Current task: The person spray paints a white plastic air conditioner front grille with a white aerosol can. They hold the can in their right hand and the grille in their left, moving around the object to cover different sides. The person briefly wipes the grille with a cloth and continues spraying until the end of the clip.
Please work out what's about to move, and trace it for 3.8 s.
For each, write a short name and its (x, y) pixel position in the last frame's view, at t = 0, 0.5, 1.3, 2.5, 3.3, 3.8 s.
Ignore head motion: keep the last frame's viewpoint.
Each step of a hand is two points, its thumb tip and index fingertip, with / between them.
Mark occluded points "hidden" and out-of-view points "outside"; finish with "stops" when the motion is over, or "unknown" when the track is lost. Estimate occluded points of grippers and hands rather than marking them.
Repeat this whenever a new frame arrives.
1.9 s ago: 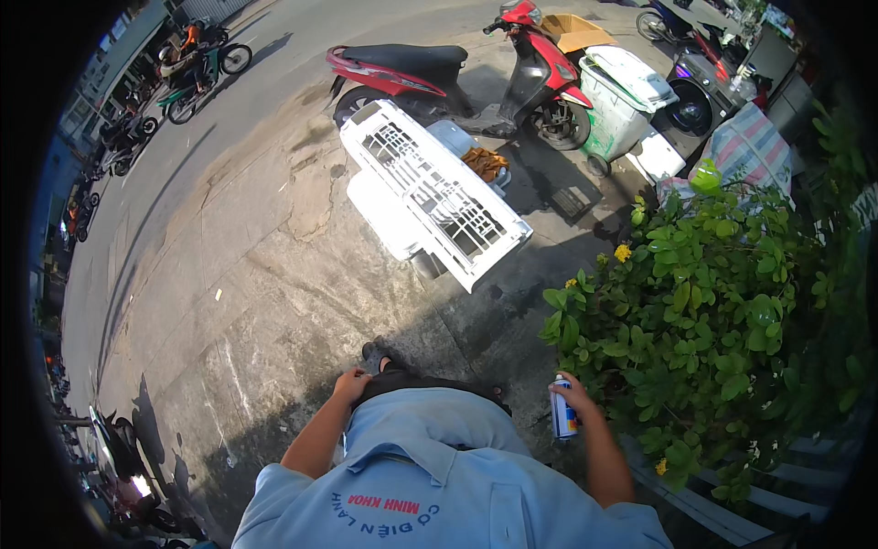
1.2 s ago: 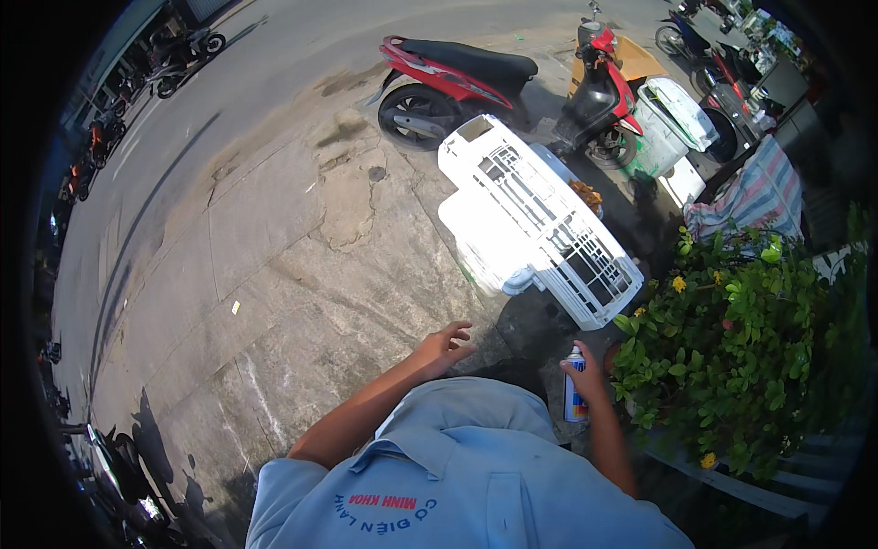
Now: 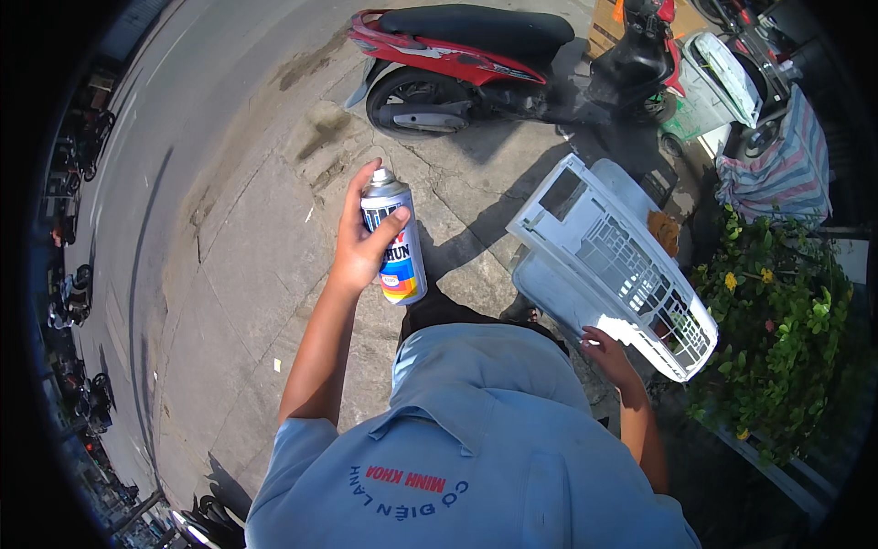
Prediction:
aerosol spray paint can: (394, 240) (405, 199) (484, 111) (464, 141) (468, 148) (497, 106)
left hand: (401, 209)/(373, 160) (439, 197)/(455, 162) (491, 125)/(503, 104) (463, 152)/(484, 141) (461, 161)/(488, 149) (497, 123)/(515, 105)
right hand: (584, 344)/(583, 329) (504, 392)/(514, 385) (369, 426)/(374, 428) (330, 387)/(339, 394) (329, 366)/(338, 372) (329, 375)/(338, 378)

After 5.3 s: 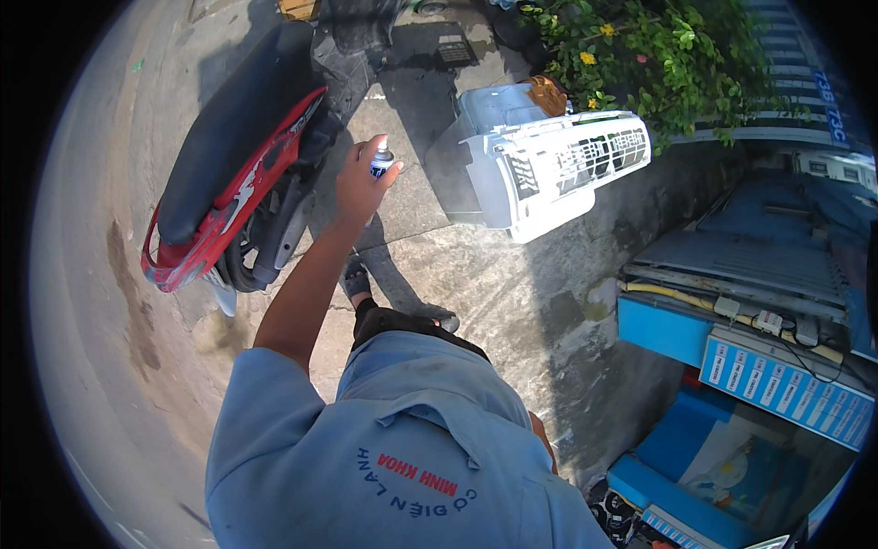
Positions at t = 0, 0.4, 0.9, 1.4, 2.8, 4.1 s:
aerosol spray paint can: (380, 163) (324, 308) (344, 363) (348, 342) (446, 168) (419, 60)
left hand: (399, 163)/(384, 136) (339, 304)/(328, 286) (354, 364)/(343, 348) (363, 322)/(348, 304) (477, 160)/(471, 123) (447, 72)/(457, 58)
right hand: (521, 420)/(518, 409) (519, 423)/(517, 413) (528, 419)/(527, 410) (528, 411)/(528, 405) (473, 402)/(470, 401) (473, 340)/(471, 344)

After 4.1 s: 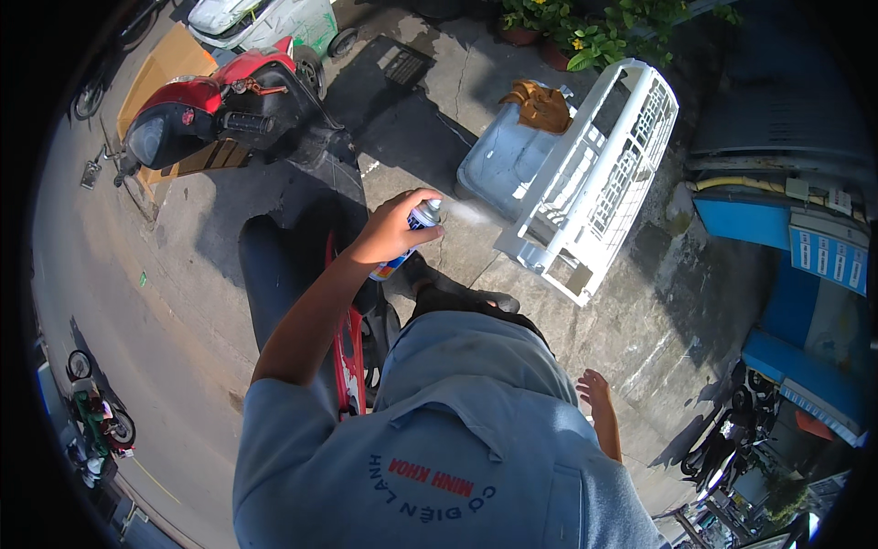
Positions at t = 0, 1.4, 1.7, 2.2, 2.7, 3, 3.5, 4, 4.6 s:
aerosol spray paint can: (406, 239) (508, 237) (548, 161) (547, 178) (581, 106) (532, 187) (618, 67) (576, 109) (612, 65)
left hand: (441, 231)/(437, 197) (504, 254)/(530, 232) (548, 181)/(567, 162) (543, 194)/(568, 184) (589, 127)/(607, 114) (528, 205)/(553, 195) (620, 86)/(635, 71) (568, 120)/(594, 124) (607, 76)/(626, 76)
right hand: (583, 374)/(583, 370) (555, 382)/(553, 380) (551, 375)/(549, 372) (456, 408)/(453, 410) (465, 374)/(462, 372) (450, 387)/(445, 387) (526, 396)/(523, 395) (402, 355)/(399, 353) (389, 332)/(385, 334)

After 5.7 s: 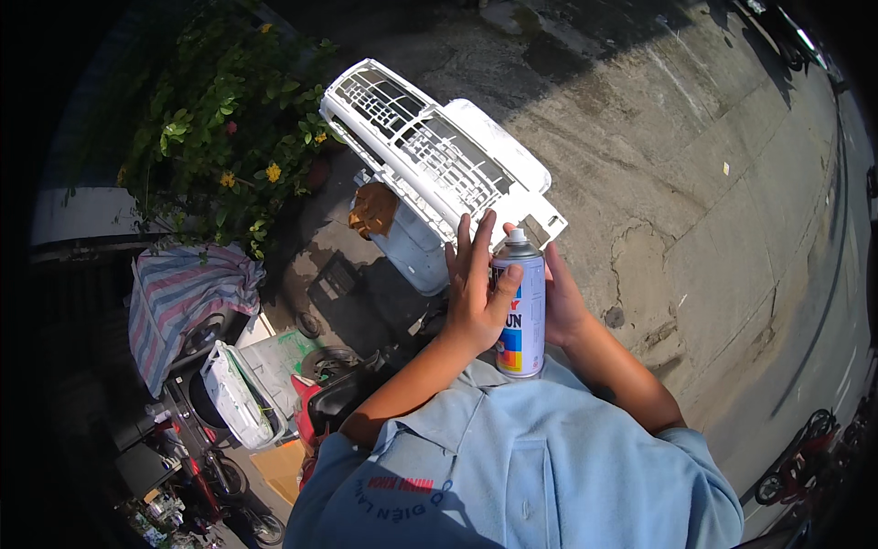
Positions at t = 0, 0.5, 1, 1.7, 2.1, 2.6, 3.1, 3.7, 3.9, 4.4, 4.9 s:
aerosol spray paint can: (519, 307) (550, 280) (436, 283) (387, 346) (397, 353) (349, 288) (287, 191) (286, 170) (315, 229) (250, 144) (277, 127)
left hand: (520, 273)/(486, 219) (534, 331)/(534, 278) (395, 311)/(430, 307) (336, 232)/(341, 229) (268, 228)/(266, 230) (288, 216)/(291, 211) (297, 204)/(304, 195) (285, 204)/(289, 198) (291, 209)/(295, 203) (302, 196)/(307, 188) (302, 202)/(307, 195)
right hand: (548, 245)/(503, 232) (567, 243)/(562, 212) (474, 247)/(487, 225) (409, 344)/(452, 332) (403, 329)/(436, 336) (358, 260)/(385, 262) (285, 176)/(308, 161) (286, 156)/(306, 141) (325, 200)/(351, 196) (242, 153)/(251, 130) (269, 124)/(285, 103)

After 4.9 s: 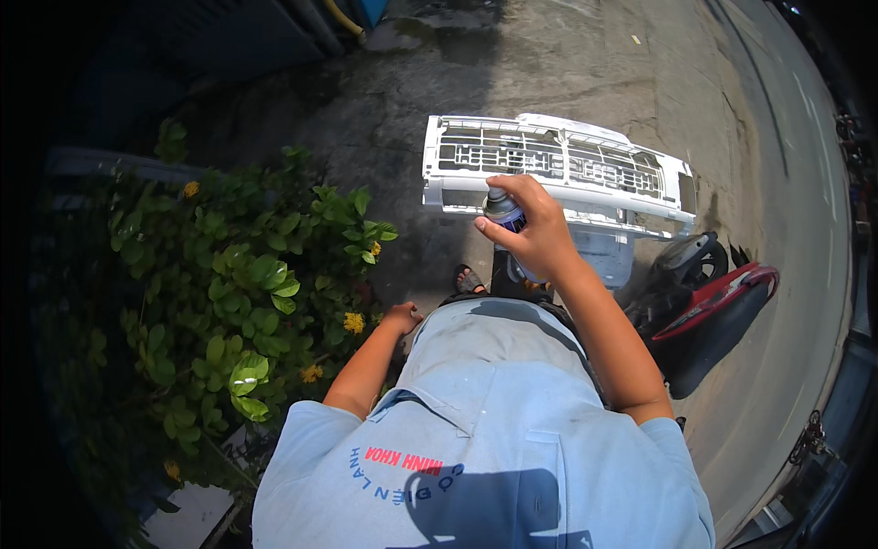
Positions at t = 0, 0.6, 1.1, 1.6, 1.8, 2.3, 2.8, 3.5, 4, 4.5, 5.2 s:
aerosol spray paint can: (508, 226) (589, 280) (691, 293) (690, 274) (735, 290) (673, 296) (737, 244) (718, 263) (725, 197) (712, 159) (640, 82)
brown cloth: (543, 256) (543, 256) (543, 256) (543, 256) (543, 256) (546, 252) (594, 268) (614, 263) (612, 277) (606, 259) (608, 265)
left hand: (422, 317)/(413, 308) (426, 322)/(416, 313) (470, 320)/(464, 317) (483, 319)/(480, 320) (487, 318)/(482, 319) (528, 270)/(509, 279) (594, 277)/(589, 285) (600, 268)/(581, 260) (584, 281)/(580, 292) (613, 268)/(591, 272) (706, 258)/(698, 275)
right hand: (481, 231)/(486, 192) (574, 292)/(585, 254) (675, 287)/(691, 266) (684, 285)/(688, 257) (735, 271)/(742, 259) (668, 307)/(670, 279) (741, 222)/(747, 216) (713, 257)/(717, 246) (711, 185)/(709, 172) (697, 150)/(690, 135) (634, 96)/(616, 88)

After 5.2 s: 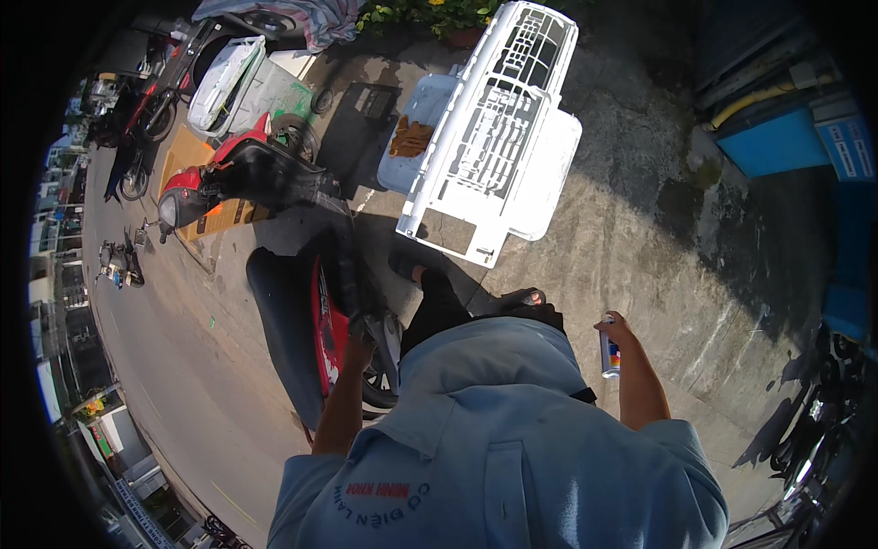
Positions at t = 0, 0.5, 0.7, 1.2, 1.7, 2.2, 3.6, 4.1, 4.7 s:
aerosol spray paint can: (610, 347) (637, 287) (615, 341) (632, 428) (584, 457) (595, 473) (576, 483) (562, 485) (553, 496)
left hand: (377, 341)/(363, 328) (435, 414)/(423, 401) (390, 394)/(375, 387) (351, 411)/(330, 406) (350, 410)/(328, 404) (422, 441)/(403, 424) (448, 467)/(438, 456) (371, 437)/(353, 427) outside
right hand: (595, 326)/(608, 314) (631, 266)/(629, 268) (594, 320)/(599, 307) (627, 407)/(639, 395) (563, 445)/(571, 421) (579, 466)/(589, 449) (577, 471)/(573, 466) (548, 477)/(551, 469) (540, 482)/(556, 467)

